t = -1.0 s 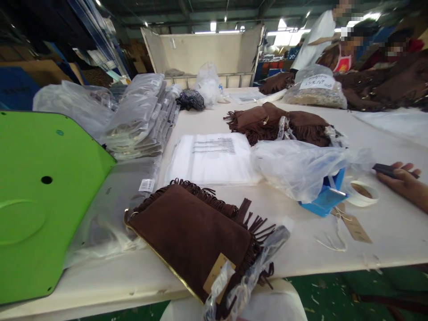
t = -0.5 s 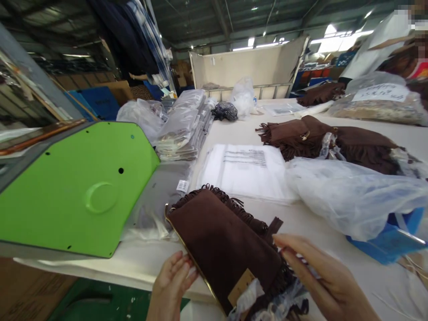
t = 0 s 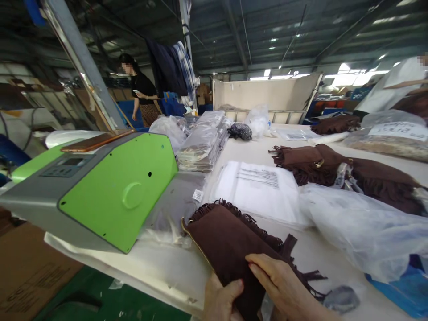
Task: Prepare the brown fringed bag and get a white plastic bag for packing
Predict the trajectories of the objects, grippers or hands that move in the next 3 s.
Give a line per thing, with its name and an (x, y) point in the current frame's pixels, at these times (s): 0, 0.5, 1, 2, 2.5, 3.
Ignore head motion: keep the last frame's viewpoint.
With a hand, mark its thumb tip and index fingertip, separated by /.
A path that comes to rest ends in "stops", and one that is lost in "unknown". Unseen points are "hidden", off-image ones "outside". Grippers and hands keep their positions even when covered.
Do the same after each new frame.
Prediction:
brown fringed bag: (237, 254) (239, 249) (277, 259) (279, 268) (280, 268) (282, 272)
brown cardboard hang tag: (221, 292) (198, 261) (202, 257) (207, 251) (224, 242) (228, 249)
left hand: (246, 284)/(243, 267) (236, 244)/(239, 240) (209, 224)/(218, 227) (213, 238)/(222, 231) (209, 240)/(226, 235) (223, 238)/(223, 239)
right hand: (252, 265)/(243, 261) (283, 210)/(252, 191) unknown

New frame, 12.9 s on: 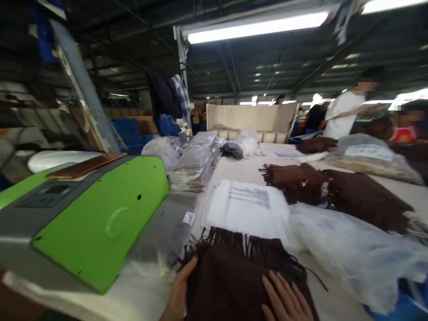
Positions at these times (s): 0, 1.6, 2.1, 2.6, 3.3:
brown fringed bag: (244, 281) (249, 293) (253, 291) (249, 290) (250, 273)
left hand: (199, 256)/(212, 264) (196, 253)/(204, 251) (224, 277)/(233, 275) (200, 248)/(200, 247) (224, 237)/(227, 248)

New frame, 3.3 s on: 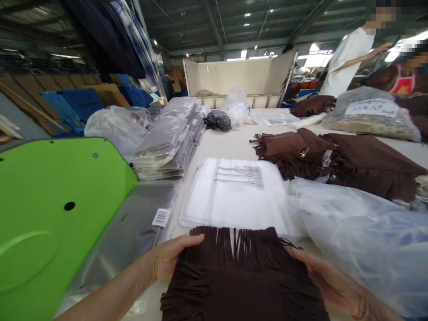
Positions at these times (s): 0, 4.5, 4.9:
brown fringed bag: (242, 284) (230, 313) (230, 313)
left hand: (206, 240)/(212, 250) (320, 205)/(293, 185) unknown
right hand: (289, 252)/(281, 259) outside outside

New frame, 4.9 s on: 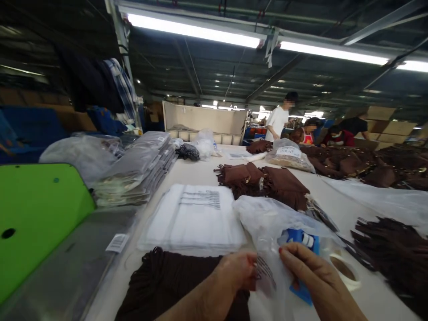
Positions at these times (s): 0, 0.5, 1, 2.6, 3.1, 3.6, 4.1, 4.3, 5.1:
brown fringed bag: (177, 287) (177, 287) (177, 287) (188, 312) (192, 305) (192, 305) (193, 304) stops
small clear plastic bag: (267, 267) (225, 304) (201, 293) (196, 290) (196, 290) (195, 291) (195, 289) (196, 292) (198, 293)
brown cardboard hang tag: hidden hidden hidden hidden hidden outside (171, 286) (175, 282) (182, 286)
left hand: (255, 261)/(272, 264) outside/(220, 300) (167, 283)/(162, 304) outside outside outside (141, 296)/(153, 313) (150, 315)/(156, 317) outside
right hand: (281, 250)/(281, 266) (221, 286)/(229, 298) (219, 292)/(223, 300) (187, 312)/(186, 281) (189, 312)/(186, 282) (188, 310)/(186, 281) (187, 309)/(185, 280) (187, 311)/(185, 280) (193, 307)/(178, 289)

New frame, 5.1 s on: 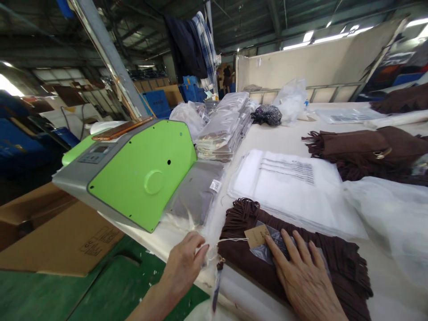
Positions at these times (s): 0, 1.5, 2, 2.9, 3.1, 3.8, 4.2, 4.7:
brown fringed bag: (288, 257) (285, 261) (274, 253) (284, 238) stops
small clear plastic bag: (284, 251) (277, 250) (287, 259) (303, 255) stops
brown cardboard hang tag: (257, 235) (258, 227) (253, 243) stops
left hand: (207, 245)/(208, 250) (254, 233)/(260, 236) (257, 214)/(262, 210) (266, 199)/(266, 193) (276, 203)/(276, 195) (280, 189)/(277, 194) (281, 193)/(276, 196) (283, 197)/(277, 196)
right hand: (285, 261)/(269, 239) (286, 260)/(286, 247) (305, 231)/(299, 221) (289, 200)/(291, 201) (287, 198)/(292, 201) (300, 199)/(296, 202) (297, 202)/(299, 203) (297, 203)/(301, 205)

